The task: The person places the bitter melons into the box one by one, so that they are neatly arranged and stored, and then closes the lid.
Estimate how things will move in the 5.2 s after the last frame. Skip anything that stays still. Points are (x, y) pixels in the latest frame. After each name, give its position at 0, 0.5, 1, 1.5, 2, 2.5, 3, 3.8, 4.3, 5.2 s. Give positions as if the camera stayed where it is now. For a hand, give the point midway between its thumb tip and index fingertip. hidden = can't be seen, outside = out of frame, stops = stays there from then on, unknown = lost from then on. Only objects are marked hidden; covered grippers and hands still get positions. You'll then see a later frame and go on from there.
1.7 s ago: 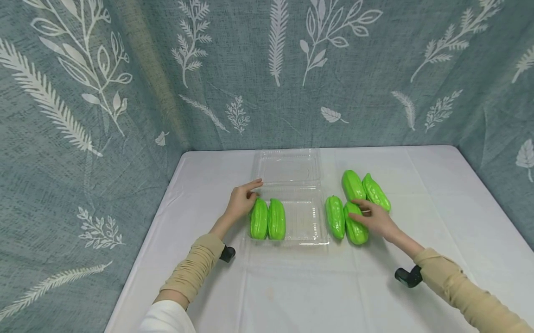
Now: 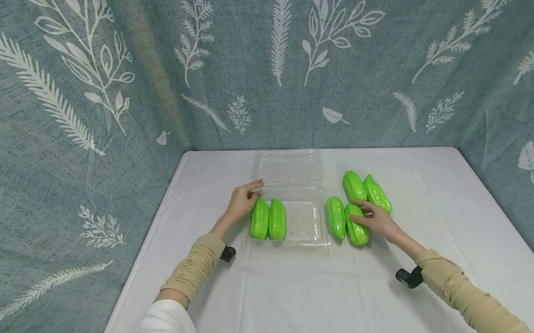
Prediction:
plump green bitter melon: (357, 225) (357, 226) (358, 225) (358, 223) (361, 215) (365, 203) (365, 199) (346, 201) (334, 199) (314, 201)
right hand: (338, 207) (338, 207) (340, 207) (341, 205) (346, 197) (352, 185) (353, 181) (336, 183) (324, 182) (304, 184)

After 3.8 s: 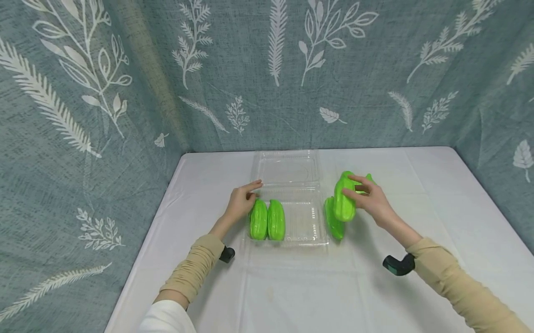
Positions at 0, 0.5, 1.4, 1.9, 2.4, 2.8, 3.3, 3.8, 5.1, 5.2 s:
plump green bitter melon: (345, 200) (333, 198) (313, 200) (303, 196) (297, 197) (295, 204) (294, 209) (294, 215) (294, 221) (294, 221)
right hand: (334, 182) (322, 181) (303, 183) (293, 179) (286, 181) (285, 188) (282, 192) (281, 198) (280, 205) (280, 204)

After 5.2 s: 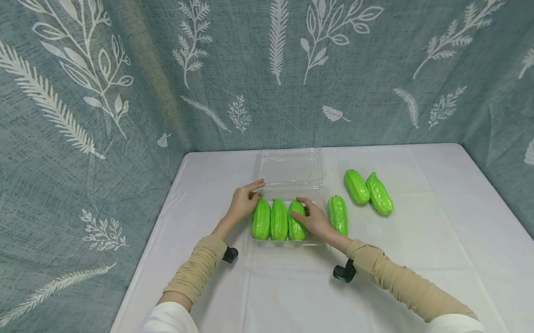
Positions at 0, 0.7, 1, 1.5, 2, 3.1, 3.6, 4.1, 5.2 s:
right hand: (283, 203) (283, 203) (282, 203) (283, 203) (284, 202) (308, 191) (321, 190) (338, 184) (364, 167)

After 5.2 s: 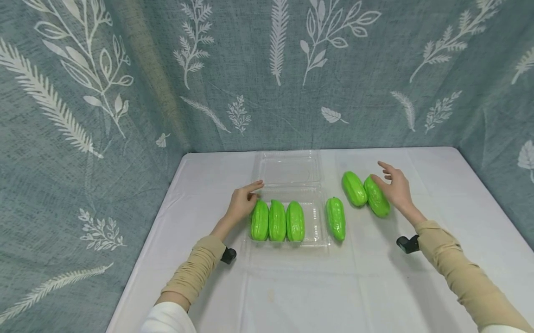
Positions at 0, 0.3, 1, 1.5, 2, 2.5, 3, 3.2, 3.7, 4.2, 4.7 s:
green bitter melon with pointed tip: (376, 197) (376, 197) (377, 197) (377, 198) (377, 198) (378, 197) (382, 193) (385, 190) (387, 185) (382, 184) (371, 187)
right hand: (362, 169) (359, 173) (355, 184) (355, 186) (356, 186) (358, 184) (364, 179) (369, 176) (373, 171) (368, 170) (357, 172)

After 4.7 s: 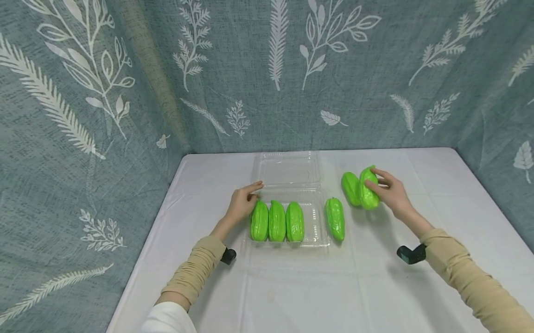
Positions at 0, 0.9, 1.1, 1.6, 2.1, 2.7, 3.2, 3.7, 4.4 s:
green bitter melon with pointed tip: (369, 189) (353, 192) (349, 193) (334, 198) (325, 204) (316, 208) (310, 214) (308, 218) (313, 221)
right hand: (356, 174) (339, 178) (335, 179) (322, 183) (313, 188) (301, 194) (293, 202) (290, 208) (294, 209)

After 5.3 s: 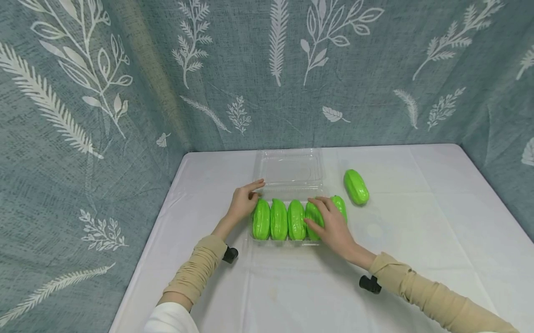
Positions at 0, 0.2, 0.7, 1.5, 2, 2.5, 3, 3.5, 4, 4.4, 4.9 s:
right hand: (295, 208) (295, 209) (295, 208) (321, 197) (328, 198) (323, 204) (323, 204) (324, 205) (327, 203) (332, 195) (340, 188)

